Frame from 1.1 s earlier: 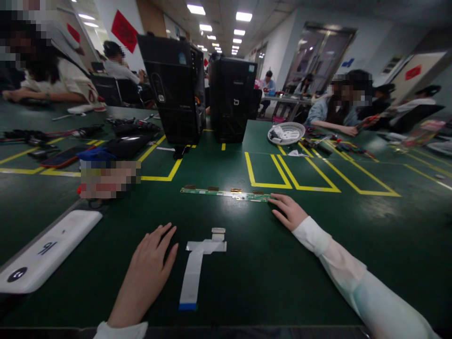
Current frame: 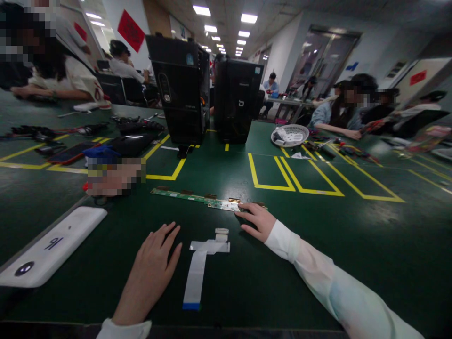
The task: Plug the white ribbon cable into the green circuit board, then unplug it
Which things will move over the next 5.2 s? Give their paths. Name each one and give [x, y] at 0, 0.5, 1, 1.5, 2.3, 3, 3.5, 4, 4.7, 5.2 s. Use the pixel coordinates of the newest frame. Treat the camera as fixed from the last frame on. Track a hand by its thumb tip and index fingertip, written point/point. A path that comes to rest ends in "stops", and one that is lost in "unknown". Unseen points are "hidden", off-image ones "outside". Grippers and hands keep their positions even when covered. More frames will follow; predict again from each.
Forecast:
white ribbon cable: [199, 261] [199, 261] [211, 250] [216, 229] [215, 233] [215, 233] [215, 232] [216, 238] stops
right hand: [242, 227]/[235, 214] [249, 222]/[240, 212] [242, 224]/[238, 209] [243, 223]/[238, 209] [245, 227]/[239, 213] [245, 227]/[239, 213] [247, 226]/[239, 213] [248, 222]/[239, 213] [239, 241]/[230, 222] [238, 236]/[230, 219]

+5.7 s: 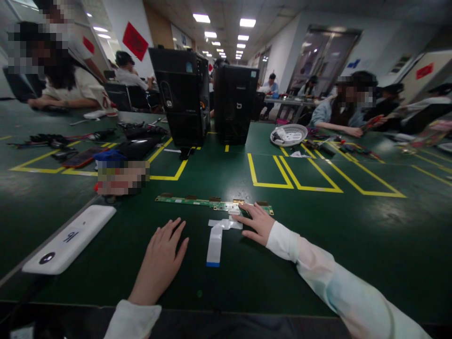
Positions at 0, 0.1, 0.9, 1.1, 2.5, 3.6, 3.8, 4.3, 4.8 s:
long green circuit board: [215, 203] [217, 204] [262, 211] [290, 217] [352, 203] [354, 200] stops
white ribbon cable: [216, 234] [218, 236] [278, 249] [303, 252] [338, 207] [324, 203] [322, 202] [258, 213] [205, 249]
right hand: [240, 234]/[232, 217] [243, 237]/[235, 218] [309, 257]/[296, 237] [336, 264]/[322, 244] [358, 223]/[367, 223] unknown

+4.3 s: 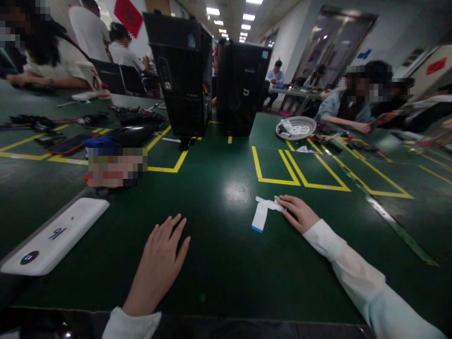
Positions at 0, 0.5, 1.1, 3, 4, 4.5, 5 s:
long green circuit board: [371, 202] [371, 202] [371, 202] [357, 199] [349, 201] [328, 196] [290, 191]
white ribbon cable: [263, 210] [208, 248] [204, 252] stops
right hand: [284, 212]/[276, 202] [236, 242]/[226, 225] [269, 227]/[266, 205] [394, 231]/[417, 243] [399, 220]/[407, 222] [378, 211]/[381, 209] [336, 201]/[333, 196]

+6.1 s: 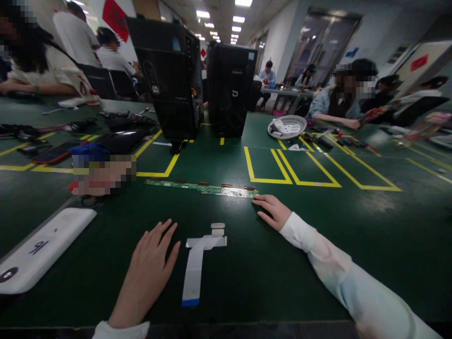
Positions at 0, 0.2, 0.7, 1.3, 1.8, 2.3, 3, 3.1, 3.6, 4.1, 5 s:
long green circuit board: [203, 188] [199, 188] [199, 188] [207, 197] [208, 198] [208, 198] [208, 198] [208, 197] [208, 197] [208, 197] hidden
white ribbon cable: [196, 256] [196, 256] [196, 256] [196, 256] [196, 256] [207, 248] [214, 224] [213, 222] [213, 222] [213, 221] [213, 229]
left hand: [180, 244]/[176, 224] [179, 244]/[175, 224] [179, 245]/[175, 224] [179, 243]/[176, 225] [181, 245]/[181, 224] [222, 249]/[227, 229] [235, 229]/[236, 213] [235, 227]/[236, 213] [235, 224]/[236, 212] [234, 222]/[237, 212] [204, 235]/[206, 220]
right hand: [259, 213]/[251, 203] [252, 209]/[245, 200] [233, 209]/[229, 195] [246, 220]/[240, 204] stops

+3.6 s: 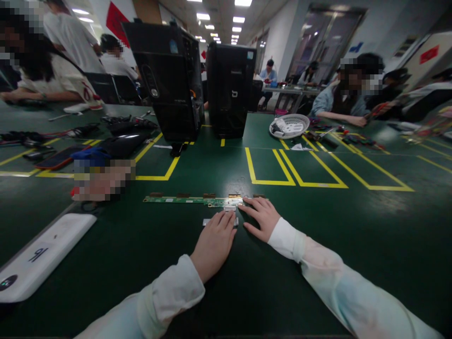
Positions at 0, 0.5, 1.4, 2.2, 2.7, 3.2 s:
long green circuit board: [208, 201] [208, 201] hidden [208, 203] [208, 204] [232, 222]
white ribbon cable: [213, 226] [213, 226] [213, 234] [213, 234] [213, 233] [246, 250]
left hand: [235, 229]/[237, 216] [234, 227]/[238, 215] [203, 241]/[206, 224] [179, 250]/[178, 230] stops

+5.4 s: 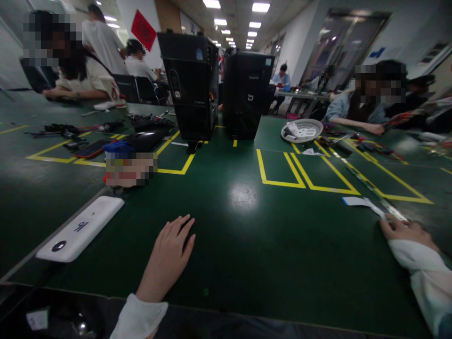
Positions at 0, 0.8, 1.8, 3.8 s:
long green circuit board: [385, 203] [378, 202] [378, 202] [371, 206]
white ribbon cable: [360, 202] hidden [207, 251] [206, 253]

